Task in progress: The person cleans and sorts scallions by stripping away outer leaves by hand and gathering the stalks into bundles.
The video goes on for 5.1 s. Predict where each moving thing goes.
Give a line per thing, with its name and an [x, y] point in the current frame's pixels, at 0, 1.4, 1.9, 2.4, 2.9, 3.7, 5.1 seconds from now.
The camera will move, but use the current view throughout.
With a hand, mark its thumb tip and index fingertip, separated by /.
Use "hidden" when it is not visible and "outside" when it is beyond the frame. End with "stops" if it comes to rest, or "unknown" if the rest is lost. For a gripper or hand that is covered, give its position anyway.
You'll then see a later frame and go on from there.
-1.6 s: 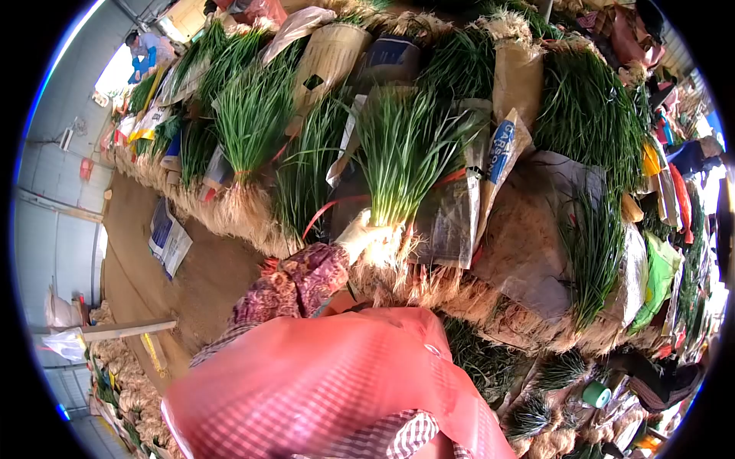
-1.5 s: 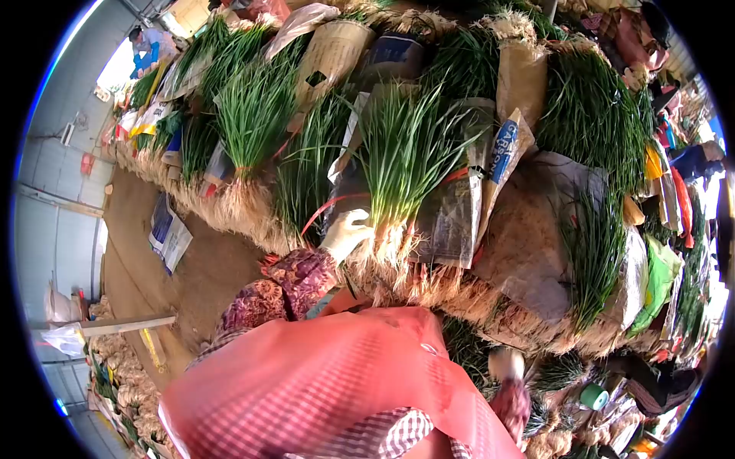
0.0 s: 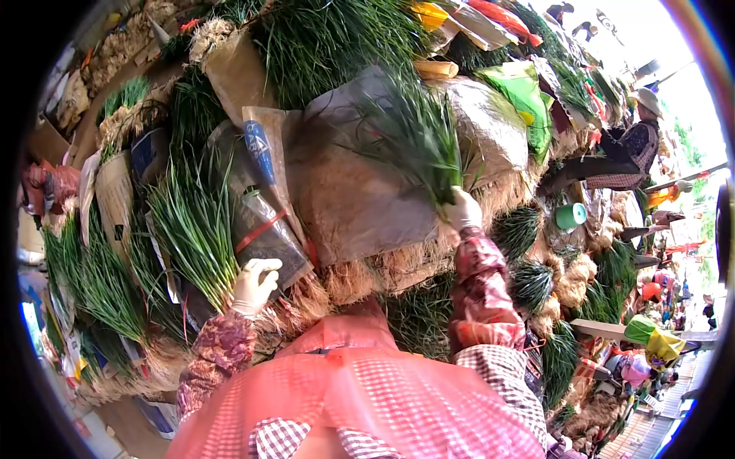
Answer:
bunch of dark untrimmed scallions: [427, 143] [399, 164] stops
small bundle of peeled scallions: hidden [325, 218] [313, 247] [299, 253] [300, 245] [296, 257] [308, 258]
left hand: [274, 276]/[277, 268] [348, 255]/[350, 251] [320, 283]/[328, 284] [317, 284]/[324, 280] [318, 278]/[325, 276] [317, 295]/[325, 288] [317, 290]/[329, 286]
right hand: [445, 208]/[446, 194] [353, 248]/[352, 238] [332, 262]/[333, 264] [337, 254]/[346, 251] [319, 267]/[326, 268] [379, 237]/[384, 228] [325, 264]/[324, 261]

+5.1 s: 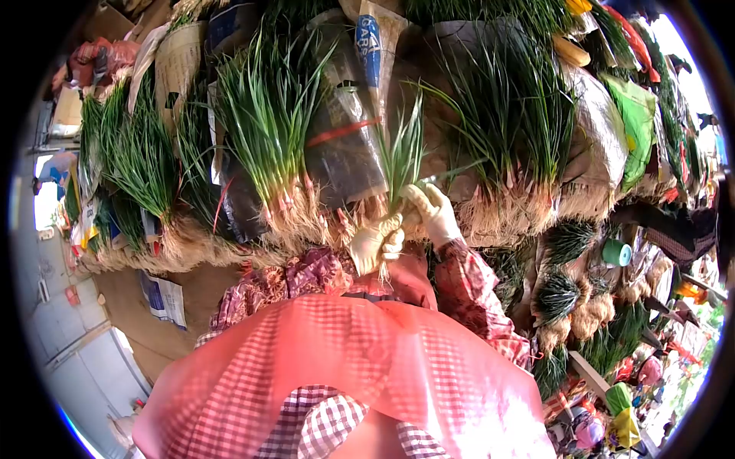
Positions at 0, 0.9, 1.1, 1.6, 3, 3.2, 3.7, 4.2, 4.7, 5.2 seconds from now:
small bundle of peeled scallions: [397, 178] [367, 174] [374, 173] [389, 174] [399, 188] [402, 194] [394, 187] [390, 176] [393, 175] [369, 171]
left hand: [396, 216]/[409, 217] [380, 205]/[397, 203] [385, 205]/[402, 202] [411, 211]/[423, 210] [411, 231]/[416, 231] [405, 233]/[410, 248] [397, 235]/[403, 246] [400, 222]/[404, 222] [400, 223]/[402, 232] [377, 208]/[391, 209]
right hand: [415, 192]/[412, 188] [446, 215]/[455, 215] [445, 219]/[448, 218] [500, 180]/[502, 173] [412, 216]/[408, 209] [415, 231]/[406, 225] [457, 264]/[464, 264] [401, 205]/[409, 207] [412, 188]/[408, 187] [466, 292]/[481, 295]

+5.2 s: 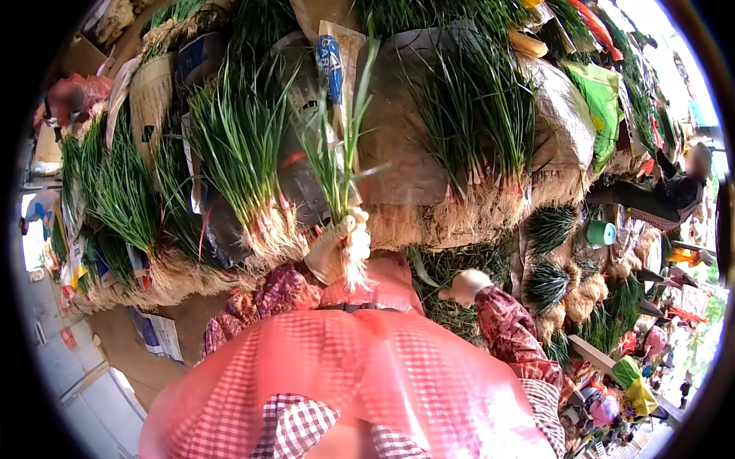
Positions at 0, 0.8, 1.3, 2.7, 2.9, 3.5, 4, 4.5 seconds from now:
small bundle of peeled scallions: [336, 184] [371, 184] [354, 182] [391, 173] [382, 168] [391, 177] [384, 179] [381, 186]
left hand: [347, 217]/[361, 218] [397, 223]/[403, 217] [371, 220]/[379, 215] [402, 202]/[412, 207] [396, 205]/[404, 198] [408, 215]/[410, 209] [400, 222]/[406, 221] [385, 221]/[395, 214]
right hand: [449, 291]/[465, 292] [392, 201]/[395, 206] [433, 277]/[444, 283] [455, 179]/[452, 184] [430, 178]/[445, 175] [416, 189]/[417, 190] [406, 186]/[409, 183] [408, 208]/[402, 204]

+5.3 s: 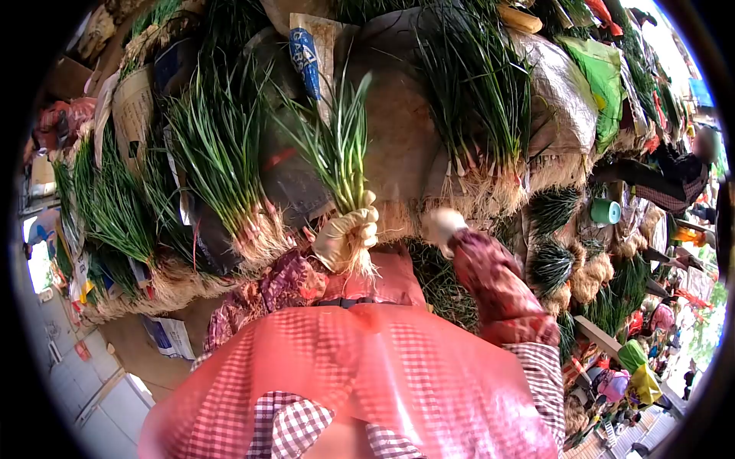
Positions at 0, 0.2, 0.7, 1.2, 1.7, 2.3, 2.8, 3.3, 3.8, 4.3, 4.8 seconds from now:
small bundle of peeled scallions: [345, 172] [346, 173] [380, 161] [364, 170] [350, 171] [332, 176] [338, 168] [331, 172] [346, 172] [365, 167] [360, 174]
left hand: [363, 212]/[373, 196] [372, 213]/[372, 206] [408, 207]/[411, 197] [376, 211]/[389, 204] [355, 213]/[370, 209] [333, 210]/[349, 208] [352, 221]/[357, 212] [349, 216]/[351, 205] [357, 216]/[362, 203] [389, 208]/[391, 200] [374, 210]/[381, 208]
right hand: [426, 225]/[431, 218] [464, 171]/[469, 173] [411, 175]/[407, 182] [431, 188]/[422, 193] [412, 188]/[405, 190] [431, 203]/[422, 199] [358, 189]/[360, 186] [383, 180]/[398, 173] [436, 182]/[430, 180] [401, 184]/[398, 183] [388, 181]/[384, 182]

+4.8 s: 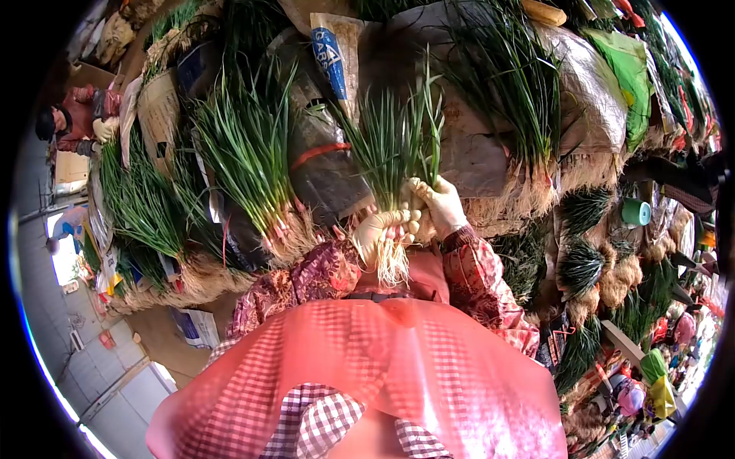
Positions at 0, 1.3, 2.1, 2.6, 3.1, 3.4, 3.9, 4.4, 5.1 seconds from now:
small bundle of peeled scallions: [388, 174] [386, 156] [417, 154] [415, 167] [396, 176] [398, 166] [419, 167] [407, 152] [404, 167]
left hand: [402, 211]/[409, 209] [393, 207]/[403, 199] [442, 201]/[450, 196] [437, 209]/[443, 206] [413, 221]/[421, 217] [422, 219]/[438, 203] [433, 219]/[443, 209] [420, 207]/[428, 195] [417, 212]/[422, 200]
right hand: [416, 182]/[412, 183] [454, 149]/[446, 135] [470, 174]/[468, 163] [455, 193]/[451, 194] [488, 310]/[496, 306] [503, 166]/[506, 168] [492, 188]/[490, 189] [469, 147]/[475, 153] [477, 169]/[471, 177]

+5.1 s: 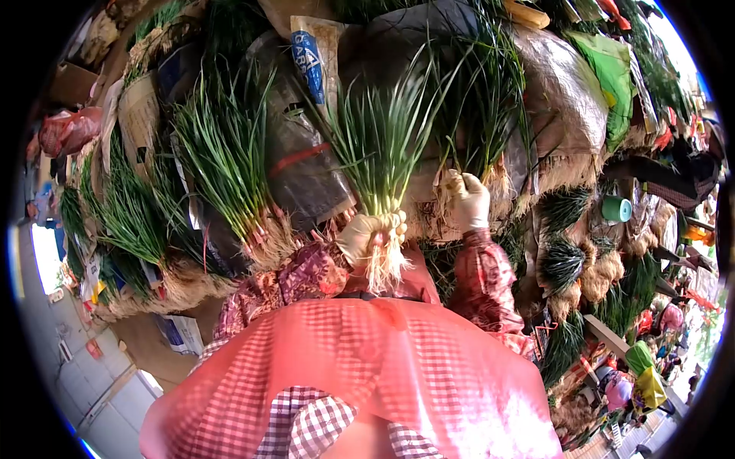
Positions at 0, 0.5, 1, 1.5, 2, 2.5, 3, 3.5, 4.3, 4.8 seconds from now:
small bundle of peeled scallions: [380, 172] [379, 154] [378, 163] [362, 166] [374, 162] [333, 177] [341, 181] [341, 202] [136, 179] [228, 195]
left hand: [393, 217]/[398, 205] [400, 198]/[406, 182] [393, 205]/[400, 194] [371, 211]/[387, 191] [393, 209]/[399, 204] [346, 230]/[359, 208] [357, 238]/[363, 231] [357, 264]/[369, 247] [170, 219]/[175, 198] [238, 233]/[228, 219]
right hand: [454, 173]/[448, 181] [441, 170]/[436, 161] [403, 176]/[399, 178] [449, 156]/[455, 148] [411, 173]/[408, 173] [430, 236]/[434, 211] [376, 208]/[376, 202] [462, 231]/[465, 228] [416, 240]/[410, 236] [469, 310]/[467, 304]

